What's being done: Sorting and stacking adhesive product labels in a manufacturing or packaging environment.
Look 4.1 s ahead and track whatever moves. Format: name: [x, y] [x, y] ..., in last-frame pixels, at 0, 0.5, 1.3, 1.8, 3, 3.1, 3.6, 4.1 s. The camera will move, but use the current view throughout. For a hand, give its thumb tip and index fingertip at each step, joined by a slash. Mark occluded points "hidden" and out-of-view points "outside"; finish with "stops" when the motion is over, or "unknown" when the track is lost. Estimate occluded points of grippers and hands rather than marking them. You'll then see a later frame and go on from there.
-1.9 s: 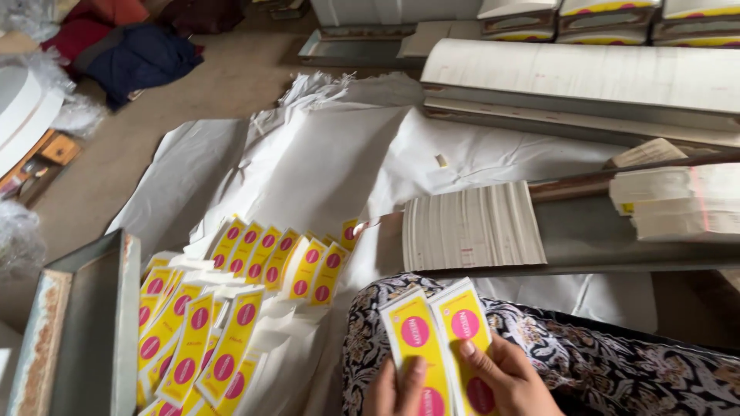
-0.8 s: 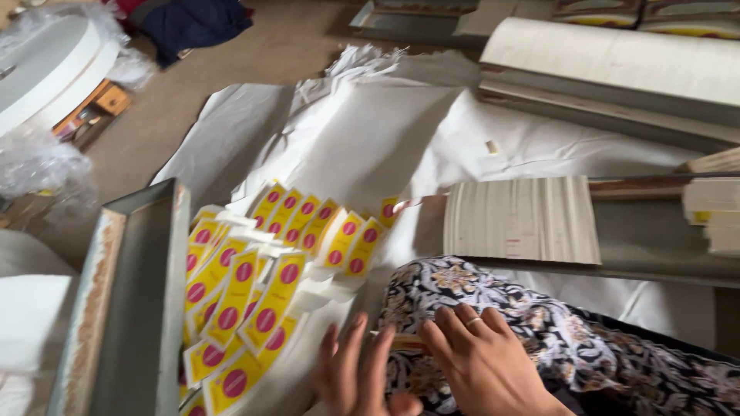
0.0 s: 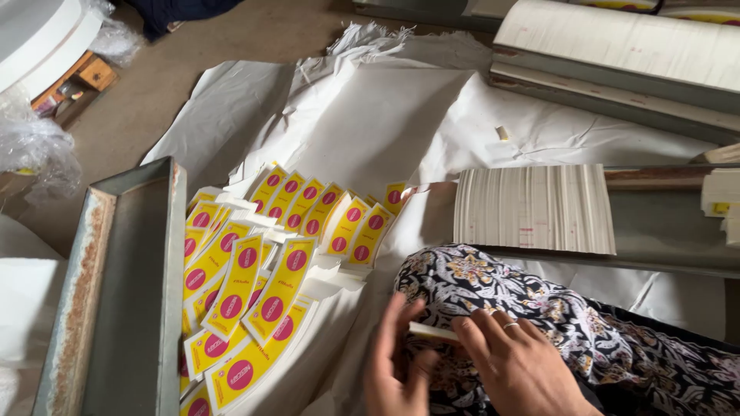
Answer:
thin stack of yellow and pink labels: [451, 335] [538, 255] [629, 200] [605, 208] hidden hidden hidden hidden
thick stack of yellow and pink labels: [358, 233] [358, 233] [358, 233] [358, 233] [358, 233] [358, 233] [358, 233] [343, 244]
left hand: [428, 346]/[408, 303] [512, 244]/[518, 228] [611, 240]/[612, 218] [609, 240]/[601, 211] [354, 220]/[361, 222] [346, 216]/[358, 217] [317, 215]/[330, 214] [324, 191]/[332, 195]
right hand: [484, 362]/[462, 315] [578, 275]/[576, 266] [640, 200]/[646, 203] [602, 211]/[610, 210] [404, 222]/[399, 215] [378, 210]/[377, 210] [355, 220]/[358, 212] [337, 235]/[349, 227]

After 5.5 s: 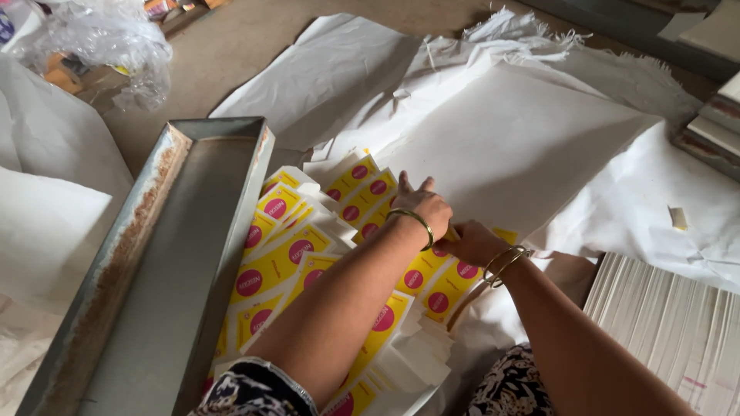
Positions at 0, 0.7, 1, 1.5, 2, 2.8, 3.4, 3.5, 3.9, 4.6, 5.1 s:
left hand: [433, 217]/[438, 221] [434, 199]/[434, 201] [427, 212]/[435, 214] [430, 204]/[430, 205] [431, 209]/[438, 211] [428, 221]/[437, 214] [425, 217]/[431, 211] [423, 216]/[429, 211] [424, 224]/[433, 207] [432, 209]/[439, 182] [426, 204]/[425, 188]
right hand: [434, 253]/[438, 243] [428, 243]/[434, 243] [433, 246]/[438, 246] [425, 242]/[436, 245] [430, 250]/[441, 249] [431, 251]/[441, 250] [427, 253]/[434, 250] [426, 254]/[434, 252] [419, 250]/[429, 245] [426, 260]/[424, 252] [442, 265]/[446, 262]

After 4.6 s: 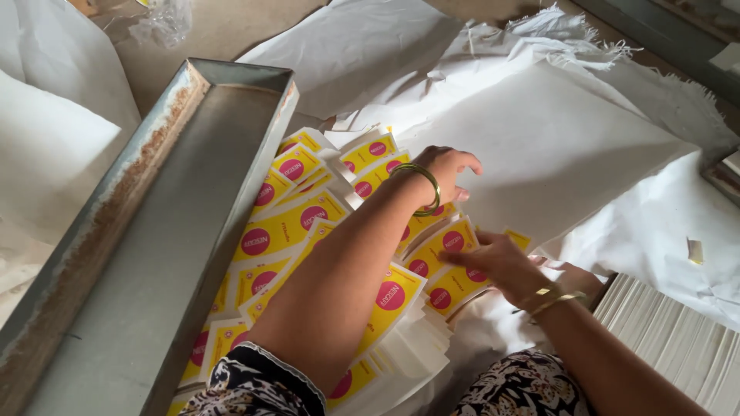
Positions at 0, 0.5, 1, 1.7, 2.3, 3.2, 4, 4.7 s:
thick stack of yellow and pink labels: [449, 269] [460, 268] [453, 270] [459, 274] [473, 276] [468, 271] [471, 276] [465, 268]
left hand: [465, 198]/[477, 171] [460, 191]/[460, 174] [464, 189]/[467, 171] [466, 195]/[473, 180] [468, 200]/[476, 185] [458, 198]/[460, 192] [445, 198]/[438, 182] [430, 348]/[428, 297]
right hand: [452, 249]/[448, 241] [463, 258]/[466, 255] [458, 270]/[457, 257] [455, 255]/[480, 248] [470, 255]/[498, 253] [467, 251]/[489, 247] [475, 261]/[485, 257] [463, 256]/[484, 257]

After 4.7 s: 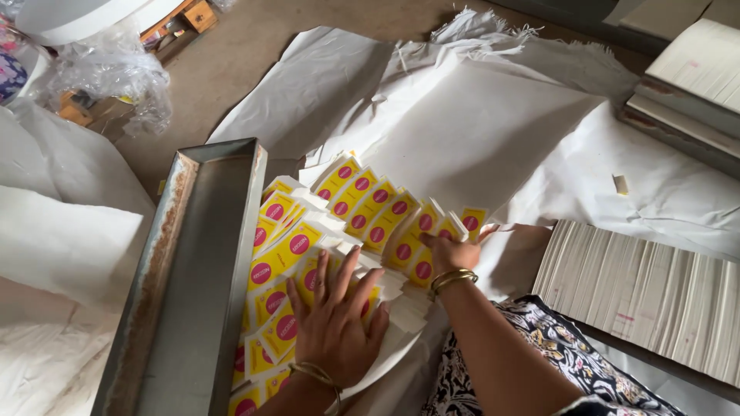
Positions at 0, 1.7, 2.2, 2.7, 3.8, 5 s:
thick stack of yellow and pink labels: [425, 246] outside outside outside outside outside
left hand: [383, 309]/[374, 271] outside outside outside outside outside
right hand: [420, 237]/[440, 232] outside outside outside outside outside

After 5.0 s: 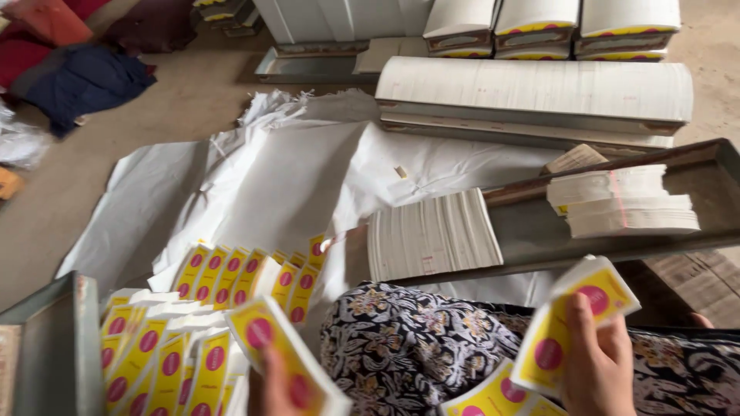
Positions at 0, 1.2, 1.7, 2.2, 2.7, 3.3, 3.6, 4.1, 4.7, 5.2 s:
thick stack of yellow and pink labels: [572, 326] [395, 379] [353, 373] [376, 367] [371, 367] [349, 372] [344, 378] [423, 300] [499, 226] [505, 226]
left hand: [337, 387]/[339, 365] [361, 396]/[366, 351] outside/[284, 376] [339, 344]/[330, 315] [338, 338]/[330, 314] [273, 382]/[287, 353] outside/[275, 356] [407, 304]/[399, 261] [473, 242]/[467, 226] [505, 270]/[484, 214]
right hand: [566, 305]/[556, 303] [405, 408]/[426, 304] [371, 390]/[355, 331] [379, 393]/[367, 333] [368, 396]/[356, 315] [369, 383]/[355, 338] [364, 392]/[353, 341] [447, 330]/[439, 297] [489, 227]/[505, 226] [510, 201]/[511, 195]

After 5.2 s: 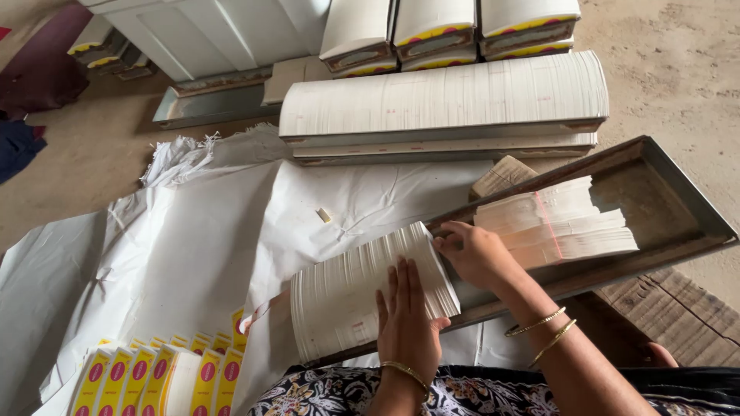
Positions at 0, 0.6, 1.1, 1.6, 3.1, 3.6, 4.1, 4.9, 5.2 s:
left hand: [443, 321]/[411, 261] [435, 292]/[406, 249] [438, 322]/[435, 265] [433, 320]/[442, 266] [457, 313]/[431, 254] unknown
right hand: [437, 241]/[440, 229] [438, 226]/[433, 233] [427, 246]/[435, 243] [436, 252]/[432, 239] [437, 254]/[430, 236] [550, 392]/[518, 367] unknown

